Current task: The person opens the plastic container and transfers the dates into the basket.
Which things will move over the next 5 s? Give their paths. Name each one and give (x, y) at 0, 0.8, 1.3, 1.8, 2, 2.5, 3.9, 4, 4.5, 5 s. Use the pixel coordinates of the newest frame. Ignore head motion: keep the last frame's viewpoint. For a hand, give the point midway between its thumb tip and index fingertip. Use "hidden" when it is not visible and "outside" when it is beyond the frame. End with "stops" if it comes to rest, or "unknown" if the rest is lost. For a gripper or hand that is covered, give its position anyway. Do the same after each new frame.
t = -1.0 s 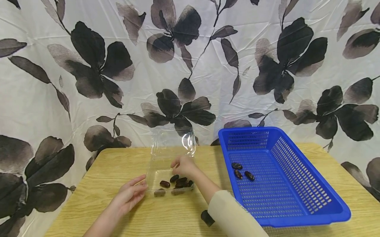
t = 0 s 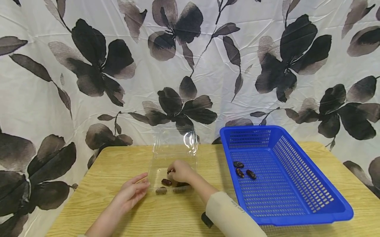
dark brown date: (170, 172) (164, 171) (163, 168) (163, 165) (163, 164) (167, 160) (191, 153) (193, 152) (207, 150) (225, 146)
right hand: (164, 174) (157, 168) (158, 165) (158, 161) (157, 160) (161, 157) (185, 149) (187, 149) (200, 147) (218, 143)

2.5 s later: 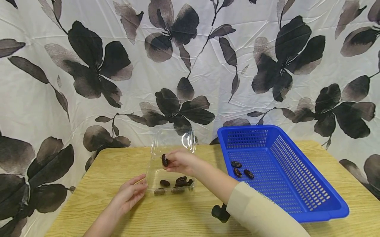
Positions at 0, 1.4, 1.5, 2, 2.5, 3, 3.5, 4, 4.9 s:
dark brown date: (164, 161) (189, 153) (190, 153) (205, 150) (222, 146) (237, 146) (247, 155) (245, 167) (245, 167)
right hand: (159, 158) (182, 150) (185, 150) (198, 148) (216, 143) (230, 142) (237, 152) (240, 154) (205, 134)

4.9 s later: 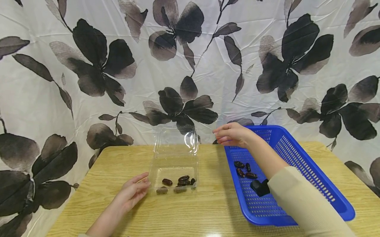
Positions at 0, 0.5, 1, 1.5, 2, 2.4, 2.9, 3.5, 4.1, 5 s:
dark brown date: (167, 182) (167, 182) (167, 182) (167, 182) (166, 182) (165, 181) (164, 176) (161, 170) (163, 164) (190, 148)
right hand: (209, 133) (186, 141) (172, 153) (163, 171) (161, 180) (160, 179) (157, 175) (155, 167) (157, 161) (184, 145)

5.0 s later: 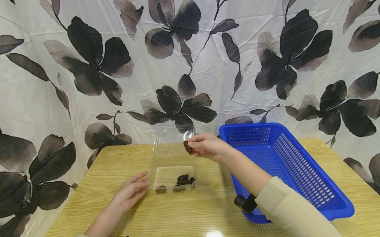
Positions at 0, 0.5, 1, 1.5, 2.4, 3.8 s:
dark brown date: (188, 147) (203, 143) (224, 143) (238, 144) (254, 161) hidden
right hand: (182, 144) (197, 140) (217, 140) (231, 142) (247, 161) (200, 145)

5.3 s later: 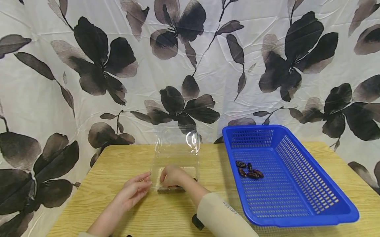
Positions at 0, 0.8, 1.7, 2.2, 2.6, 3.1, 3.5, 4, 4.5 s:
reddish-brown date: (163, 190) (158, 186) (157, 172) (159, 162) (164, 155) (174, 150) (184, 147) (195, 145) (208, 144)
right hand: (158, 183) (153, 184) (151, 171) (152, 160) (158, 153) (168, 147) (178, 144) (188, 141) (202, 140)

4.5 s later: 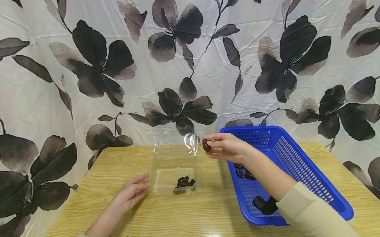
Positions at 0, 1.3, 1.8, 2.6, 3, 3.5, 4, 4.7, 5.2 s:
reddish-brown date: (206, 145) (239, 144) (248, 149) (256, 163) (259, 168) stops
right hand: (200, 141) (232, 142) (240, 146) (249, 161) (243, 153) (223, 139) (201, 139) (180, 152) (176, 167)

